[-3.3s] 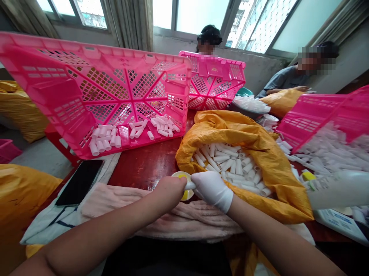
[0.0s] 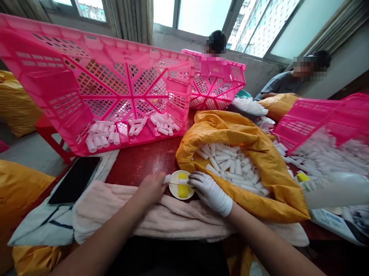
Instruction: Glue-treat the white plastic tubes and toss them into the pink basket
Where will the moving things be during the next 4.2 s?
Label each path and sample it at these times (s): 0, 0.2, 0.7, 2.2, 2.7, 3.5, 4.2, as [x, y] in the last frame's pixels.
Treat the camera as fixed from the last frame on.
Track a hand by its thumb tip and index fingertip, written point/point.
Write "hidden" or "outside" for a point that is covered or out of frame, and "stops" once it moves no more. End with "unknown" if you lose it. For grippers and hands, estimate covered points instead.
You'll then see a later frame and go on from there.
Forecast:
white plastic tube: [185, 182] [185, 185] [182, 193] [216, 203] hidden hidden hidden
white plastic tube: hidden hidden hidden hidden hidden [188, 170] [185, 185]
left hand: [167, 183]/[164, 182] [167, 182]/[164, 182] [167, 182]/[163, 183] [188, 180]/[191, 177] [168, 135]/[166, 131] [168, 180]/[163, 182] [168, 181]/[163, 181]
right hand: [192, 185]/[185, 181] [193, 186]/[187, 181] [190, 199]/[183, 197] [222, 201]/[219, 202] unknown

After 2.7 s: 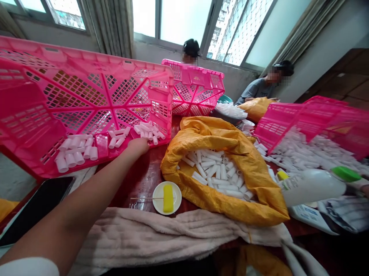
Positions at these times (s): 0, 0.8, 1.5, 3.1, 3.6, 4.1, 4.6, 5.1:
white plastic tube: hidden [171, 182] [169, 199] hidden hidden hidden hidden hidden
short white plastic cap: hidden hidden hidden hidden hidden [144, 200] [150, 193] [149, 196]
left hand: [151, 146]/[150, 141] [152, 195]/[147, 197] [152, 196]/[147, 196] [143, 138]/[145, 134] [147, 138]/[146, 135] [140, 204]/[143, 203] [151, 197]/[147, 199] [151, 198]/[147, 200]

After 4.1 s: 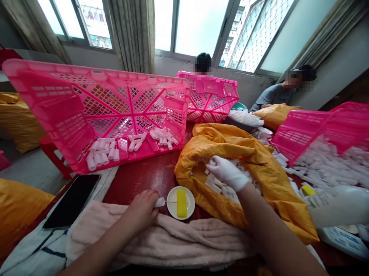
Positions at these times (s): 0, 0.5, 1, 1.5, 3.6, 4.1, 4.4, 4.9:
short white plastic cap: [160, 202] [164, 196] [164, 199] [164, 196] hidden hidden hidden hidden
white plastic tube: hidden [184, 196] [183, 202] [180, 214] hidden hidden hidden hidden
white plastic tube: hidden hidden hidden hidden [202, 169] [183, 199] [182, 206] [181, 218]
left hand: [156, 206]/[159, 205] [165, 200]/[162, 202] [166, 201]/[162, 202] [166, 200]/[162, 201] [160, 200]/[160, 202] [165, 201]/[162, 203] stops

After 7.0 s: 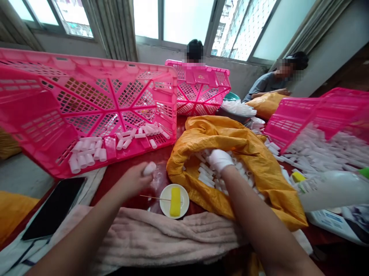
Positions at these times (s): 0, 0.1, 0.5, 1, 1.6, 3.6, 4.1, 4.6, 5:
short white plastic cap: [149, 169] [153, 190] [159, 193] [159, 195] [158, 191] hidden hidden hidden hidden
white plastic tube: hidden hidden [177, 191] [175, 201] [170, 209] hidden hidden hidden hidden
white plastic tube: hidden hidden hidden hidden hidden hidden [184, 194] [181, 204] [190, 188]
left hand: [152, 175]/[153, 175] [151, 193]/[152, 193] [159, 197]/[156, 198] [160, 198]/[156, 198] [158, 197]/[155, 196] [152, 201]/[152, 202] [160, 200]/[155, 204] [157, 196]/[152, 200] [158, 200]/[154, 203]

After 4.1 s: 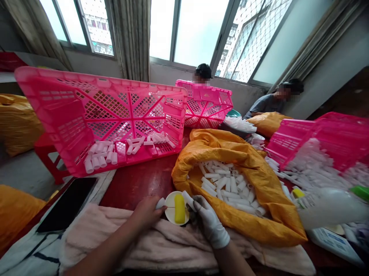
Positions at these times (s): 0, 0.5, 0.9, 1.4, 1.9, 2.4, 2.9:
white plastic tube: [189, 199] [186, 209] [194, 195] [180, 196] [180, 203] [181, 208] [178, 217]
left hand: [165, 205]/[160, 209] [163, 199]/[158, 204] [164, 204]/[159, 207] [165, 204]/[160, 207] [165, 204]/[160, 206] [164, 204]/[159, 205] [162, 200]/[162, 194]
right hand: [193, 199]/[192, 200] [191, 210]/[189, 207] [199, 200]/[196, 189] [187, 200]/[182, 195] [190, 208]/[181, 205] [189, 210]/[183, 203] [189, 218]/[183, 212]

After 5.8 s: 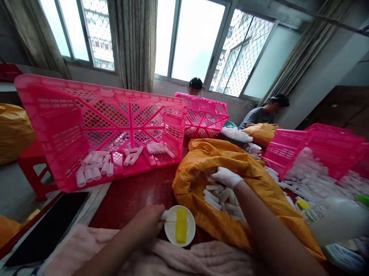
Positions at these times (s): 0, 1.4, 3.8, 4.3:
right hand: [212, 171]/[214, 176] [193, 237]/[185, 230] unknown

